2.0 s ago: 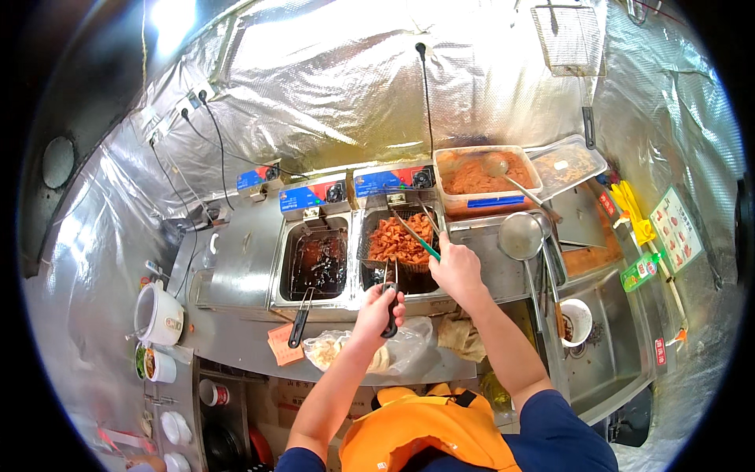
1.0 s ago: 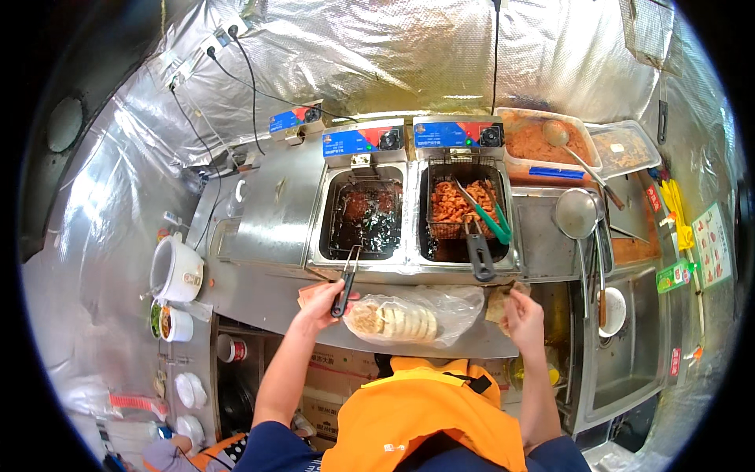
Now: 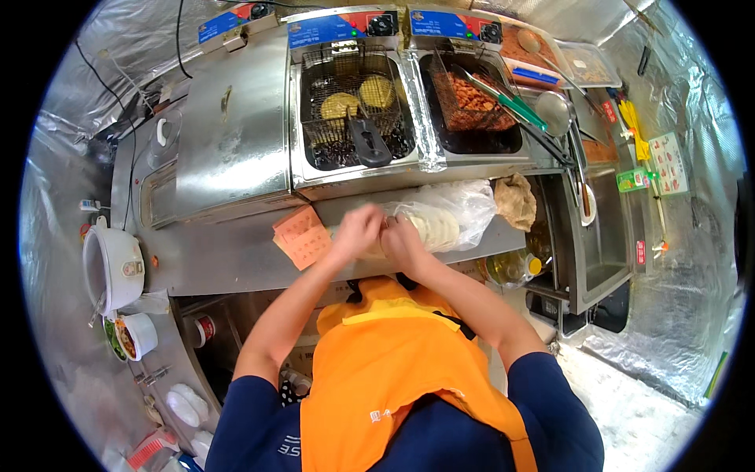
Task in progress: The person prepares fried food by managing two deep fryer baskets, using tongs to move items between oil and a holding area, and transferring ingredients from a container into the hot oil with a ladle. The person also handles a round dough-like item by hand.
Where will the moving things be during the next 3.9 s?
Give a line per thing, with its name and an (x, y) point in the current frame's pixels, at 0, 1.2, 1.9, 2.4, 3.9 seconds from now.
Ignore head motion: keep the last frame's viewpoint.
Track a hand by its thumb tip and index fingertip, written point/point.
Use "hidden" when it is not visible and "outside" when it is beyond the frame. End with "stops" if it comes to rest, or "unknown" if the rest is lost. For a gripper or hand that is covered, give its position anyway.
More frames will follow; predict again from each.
wire fryer basket with black handle: (350, 100) (350, 100) (362, 68) (367, 102) (360, 115)
round white dough bun: (380, 236) (340, 139) (438, 101) (438, 101) hidden
left hand: (375, 212)/(378, 213) (332, 161)/(338, 148) (369, 82)/(379, 90) (378, 163)/(384, 161) (400, 200)/(388, 189)
right hand: (387, 243)/(387, 233) (392, 157)/(394, 143) (451, 179)/(448, 171) (460, 190)/(457, 183) (432, 228)/(428, 221)

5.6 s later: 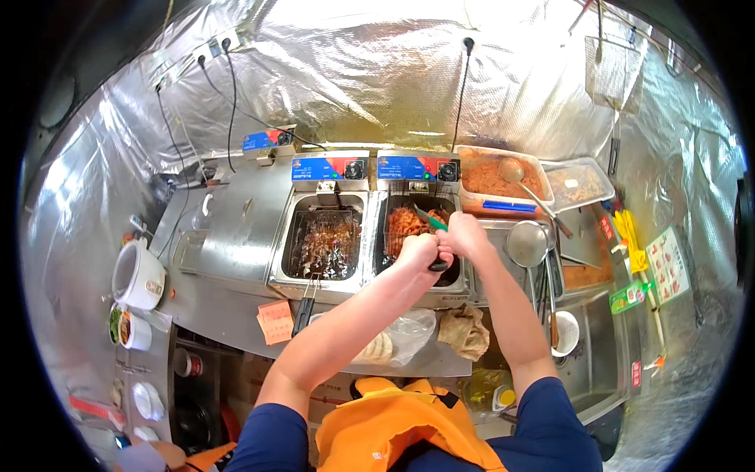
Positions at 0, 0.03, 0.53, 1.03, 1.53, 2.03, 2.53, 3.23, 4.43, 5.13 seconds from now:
wire fryer basket with black handle: (412, 228) (414, 227) (416, 131) (413, 119) (411, 125) (415, 131) (423, 151) (323, 169) (125, 272) (106, 262)
green-handled metal tongs: (433, 221) (436, 216) (460, 142) (461, 136) (456, 144) (460, 151) (460, 168) (312, 173) (146, 258) (131, 263)
batch of fried orange meat pieces: (407, 225) (410, 225) (414, 135) (406, 126) (403, 136) (408, 143) (417, 164) (301, 189) (132, 266) (132, 266)
left hand: (439, 237)/(442, 242) (443, 236)/(445, 240) (422, 252)/(424, 245) (410, 247)/(412, 241) (407, 261)/(408, 251) (415, 264)/(415, 252) (423, 272)/(423, 264) (316, 272)/(320, 278) (143, 305)/(132, 296) (122, 297)/(125, 299)
right hand: (445, 235)/(455, 234) (447, 230)/(457, 230) (464, 178)/(485, 169) (461, 171)/(477, 161) (461, 183)/(479, 167) (465, 190)/(478, 173) (464, 206)/(481, 184) (344, 194)/(372, 175) (158, 268)/(161, 251) (143, 276)/(144, 259)

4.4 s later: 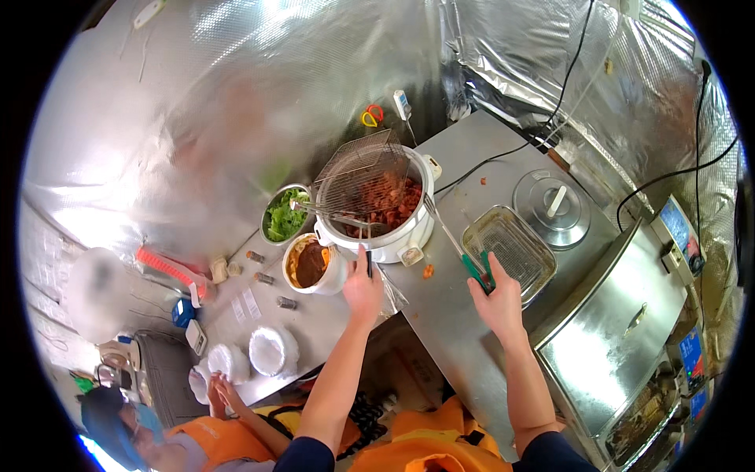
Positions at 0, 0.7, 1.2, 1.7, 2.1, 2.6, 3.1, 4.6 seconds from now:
wire fryer basket with black handle: (366, 189) (341, 162) (384, 188) hidden (653, 459) (645, 455) stops
green-handled metal tongs: (462, 248) (426, 238) (411, 286) hidden hidden hidden hidden hidden
left hand: (375, 268)/(363, 243) (348, 250)/(353, 256) (371, 300)/(374, 308) unknown
right hand: (474, 280)/(493, 251) (437, 276)/(455, 244) (409, 311)/(443, 277) unknown

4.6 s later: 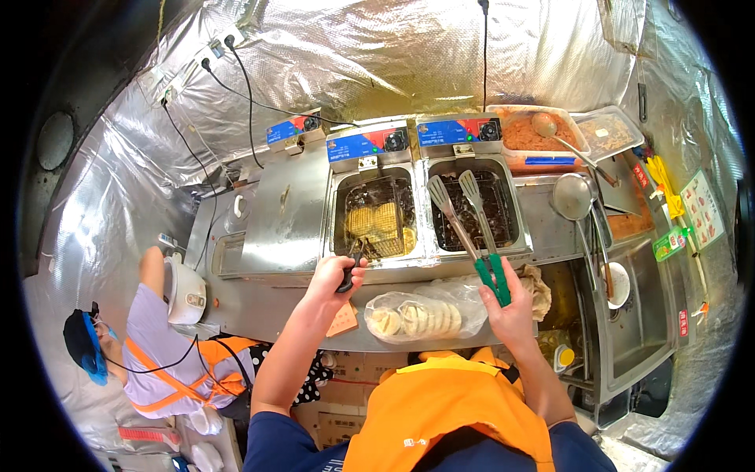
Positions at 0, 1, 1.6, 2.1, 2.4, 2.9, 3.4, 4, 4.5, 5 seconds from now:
green-handled metal tongs: (474, 236) (376, 222) (368, 237) stops
long metal ladle: (572, 147) (572, 147) (572, 147) (572, 147) (572, 147) (572, 147) (572, 147) (567, 147) (545, 139) (559, 135)
left hand: (352, 260)/(355, 260) (383, 281)/(377, 275) (379, 287)/(374, 284) (375, 288)/(371, 285) (376, 285)/(371, 284) (374, 292)/(366, 284) (373, 292)/(368, 286) (353, 294)/(353, 286) (360, 284)/(360, 277) (358, 286)/(359, 280)
right hand: (482, 290)/(503, 258) (375, 240)/(386, 253) (469, 344)/(473, 339) (492, 257)/(490, 263) (493, 262)/(492, 267) (512, 274)/(489, 284) (548, 279)/(540, 286) (577, 166)/(579, 173) (568, 156)/(570, 157) (592, 160)/(585, 152)

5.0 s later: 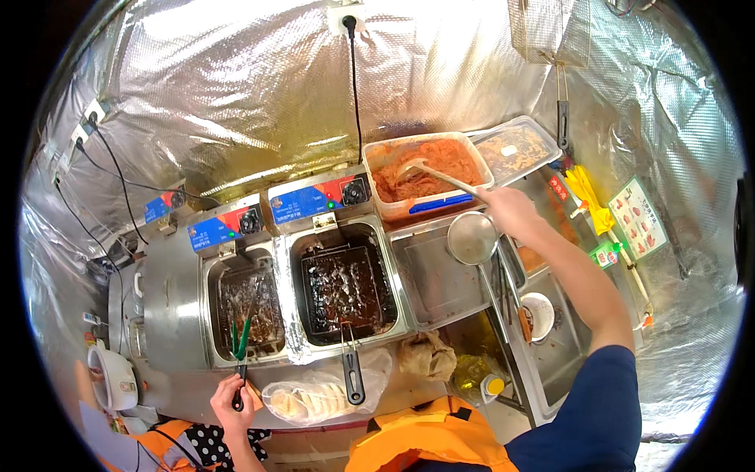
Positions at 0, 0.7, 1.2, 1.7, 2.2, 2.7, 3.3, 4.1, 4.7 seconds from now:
long metal ladle: (449, 179) (459, 198) (453, 210) (429, 182) (418, 194) (418, 164) (428, 186) (426, 173) (412, 196)
right hand: (494, 205)/(484, 196) (500, 235)/(492, 215) (500, 243)/(490, 224) (441, 214)/(436, 206) (447, 231)/(441, 211) (437, 195)/(434, 182) (462, 205)/(458, 203) (449, 210)/(449, 199) (425, 207)/(432, 202)

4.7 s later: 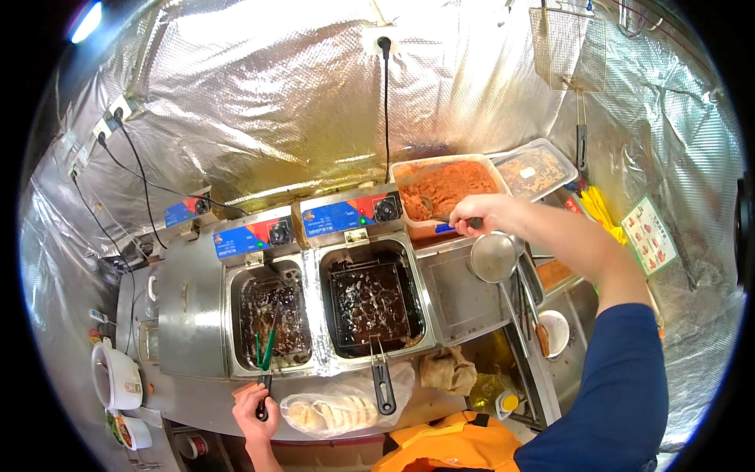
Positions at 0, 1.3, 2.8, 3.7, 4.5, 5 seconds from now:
wire fryer basket with black handle: (272, 319) (274, 331) (268, 343) (264, 339) (273, 324) (271, 323)
long metal ladle: (439, 216) (451, 318) (416, 341) (401, 319) (440, 200) (447, 221)
right hand: (448, 226)/(456, 222) (498, 371)/(484, 342) (429, 396)/(434, 364) (439, 382)/(438, 353) (447, 237)/(450, 226) (467, 236)/(467, 240)

